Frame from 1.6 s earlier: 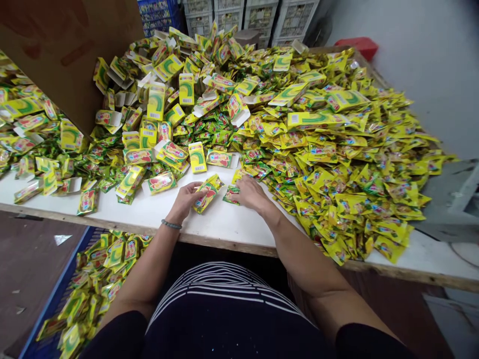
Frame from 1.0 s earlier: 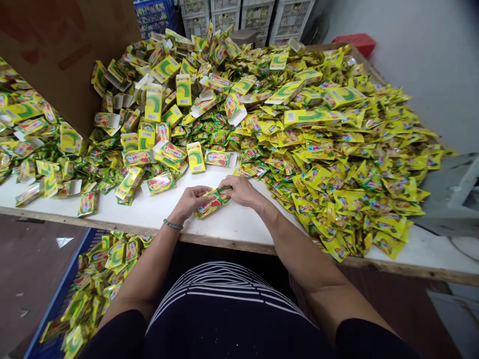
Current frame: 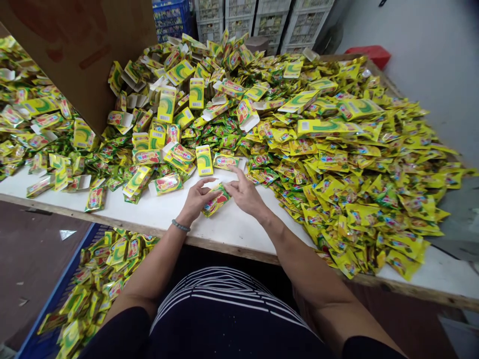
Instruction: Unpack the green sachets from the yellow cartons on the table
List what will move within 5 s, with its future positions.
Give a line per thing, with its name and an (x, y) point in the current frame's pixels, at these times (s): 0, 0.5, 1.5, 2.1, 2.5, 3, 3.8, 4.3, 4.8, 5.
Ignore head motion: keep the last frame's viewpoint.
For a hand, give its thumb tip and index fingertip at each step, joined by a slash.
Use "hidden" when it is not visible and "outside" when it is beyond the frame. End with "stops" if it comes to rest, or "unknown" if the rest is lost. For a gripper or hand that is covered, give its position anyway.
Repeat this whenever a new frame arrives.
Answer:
yellow carton: (216, 202) (209, 194) (211, 203) (208, 202) (206, 203) hidden hidden hidden hidden hidden
yellow carton: (226, 162) (226, 162) (226, 162) (226, 162) (226, 162) (222, 165) (218, 193) (203, 196) (207, 198) (208, 198)
left hand: (221, 193)/(217, 182) (215, 184)/(206, 172) (215, 189)/(209, 181) (212, 187)/(210, 183) (211, 186)/(204, 181) (144, 232)/(143, 219) (224, 205)/(216, 186) (209, 191)/(205, 186) (212, 191)/(209, 192) (213, 190)/(211, 192)
right hand: (224, 186)/(222, 167) (217, 184)/(219, 176) (218, 189)/(215, 187) (214, 195)/(208, 187) (211, 194)/(205, 185) (217, 166)/(222, 158) (230, 150)/(225, 151) (227, 182)/(226, 177) (226, 178)/(227, 178) (222, 185)/(223, 187)

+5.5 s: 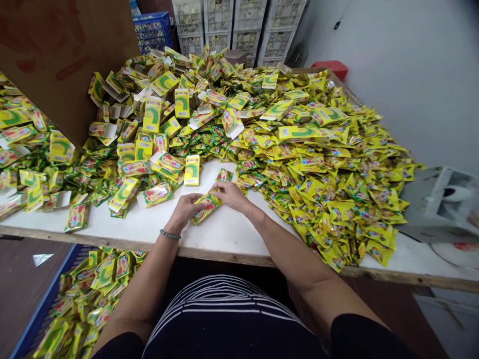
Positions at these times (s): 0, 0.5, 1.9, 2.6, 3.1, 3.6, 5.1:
left hand: (213, 203)/(209, 198) (206, 197)/(202, 195) (206, 194)/(201, 186) (205, 192)/(198, 185) (204, 193)/(196, 187) (203, 194)/(194, 188) (144, 208)/(144, 210)
right hand: (212, 190)/(211, 190) (223, 179)/(224, 175) (207, 187)/(208, 192) (209, 188)/(208, 191) (206, 190)/(204, 187) (206, 191)/(201, 192) (212, 199)/(212, 202)

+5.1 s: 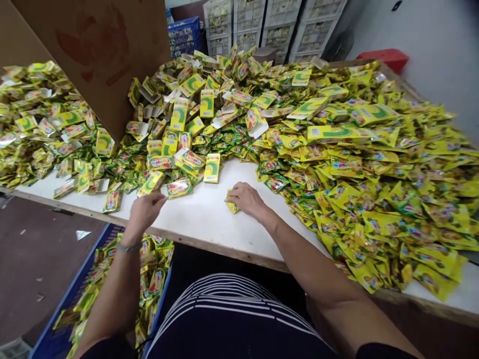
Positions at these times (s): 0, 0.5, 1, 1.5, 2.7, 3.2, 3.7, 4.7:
yellow carton: (212, 168) (212, 168) (223, 176) (222, 174) (221, 176) (225, 192) (227, 197) (219, 198)
yellow sachet: (231, 196) (237, 193) (238, 185) (226, 193) (251, 177) (245, 175) (236, 182) hidden
green sachet: hidden hidden (216, 192) (218, 197) (245, 181) (237, 178) hidden hidden
left hand: (166, 198)/(166, 201) (193, 182)/(194, 185) (220, 190)/(217, 189) (225, 198)/(221, 194) (232, 187)/(220, 172) (228, 188)/(225, 188) (231, 192)/(230, 187) (224, 185)/(218, 181)
right hand: (228, 196)/(229, 199) (233, 196)/(237, 191) (235, 184)/(240, 184) (223, 192)/(226, 187) (247, 175)/(249, 173) (241, 173)/(241, 171) (236, 181)/(236, 179) (226, 185)/(225, 179)

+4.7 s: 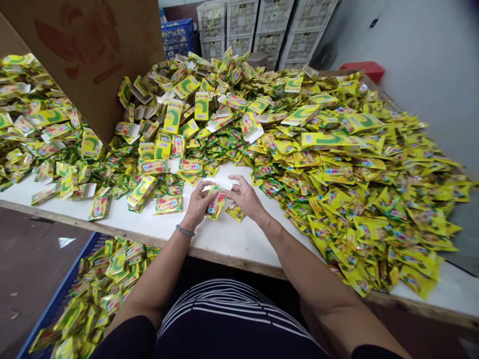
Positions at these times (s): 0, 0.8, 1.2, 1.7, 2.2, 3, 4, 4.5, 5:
yellow sachet: (236, 211) (236, 211) (236, 211) (236, 211) hidden hidden (232, 196) (235, 191) (229, 193)
green sachet: hidden hidden hidden hidden hidden hidden (179, 187) (213, 190) (214, 193)
left hand: (220, 191)/(214, 186) (221, 195)/(217, 190) (219, 193)/(214, 188) (214, 190)/(212, 189) (214, 191)/(211, 189) (214, 191)/(207, 189) (181, 195)/(173, 183) (213, 195)/(210, 192) (221, 199)/(214, 190)
right hand: (222, 191)/(221, 184) (223, 192)/(221, 193) (225, 192)/(221, 195) (224, 197)/(218, 201) (217, 199)/(212, 190) (214, 204)/(209, 191) (233, 197)/(234, 199) (232, 188)/(233, 190) (230, 193)/(229, 185)

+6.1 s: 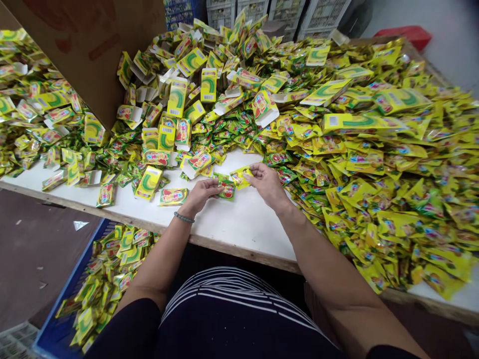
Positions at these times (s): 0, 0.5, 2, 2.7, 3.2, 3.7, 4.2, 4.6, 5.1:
yellow carton: (174, 196) (174, 196) (213, 193) (228, 190) (229, 190) (229, 194) (224, 194) stops
yellow sachet: (242, 177) (226, 183) (239, 180) (247, 177) (247, 176) (237, 179) hidden hidden hidden
left hand: (226, 189)/(224, 186) (227, 185)/(219, 183) (210, 189)/(204, 185) (234, 190)/(230, 181) (230, 186)/(226, 183) (234, 191)/(230, 182) (232, 187)/(225, 179) (226, 182)/(219, 174) (226, 184)/(214, 174)
right hand: (240, 176)/(246, 171) (227, 181)/(234, 178) (235, 180)/(237, 180) (242, 178)/(244, 177) (241, 178)/(243, 177) (237, 176)/(237, 176) (230, 180)/(225, 180) (225, 182)/(226, 187) (227, 180)/(225, 183)

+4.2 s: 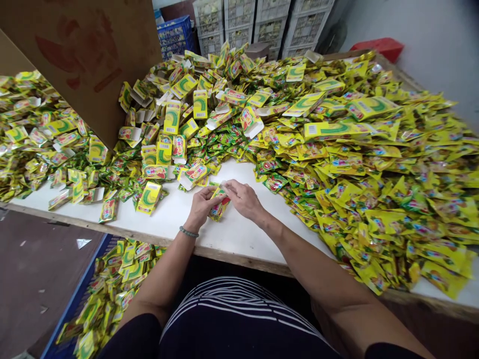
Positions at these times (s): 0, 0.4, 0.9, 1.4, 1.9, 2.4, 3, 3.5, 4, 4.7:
green sachet: hidden hidden hidden hidden hidden (241, 192) (242, 197) (233, 193) (226, 191) (233, 185)
yellow sachet: hidden hidden hidden hidden hidden hidden (240, 181) (254, 179) (234, 187) (242, 181)
left hand: (225, 196)/(220, 189) (220, 192)/(213, 185) (220, 193)/(209, 185) (221, 193)/(214, 187) (216, 191)/(215, 185) (173, 214)/(173, 210) (237, 190)/(234, 186) (237, 195)/(226, 192) (228, 187)/(222, 183) (205, 178)/(193, 168)
right hand: (224, 189)/(220, 190) (219, 192)/(221, 197) (221, 190)/(220, 193) (225, 192)/(221, 194) (222, 189)/(221, 195) (242, 189)/(239, 192) (240, 179)/(237, 180) (248, 179)/(252, 172) (231, 183)/(236, 180) (230, 182)/(238, 183)

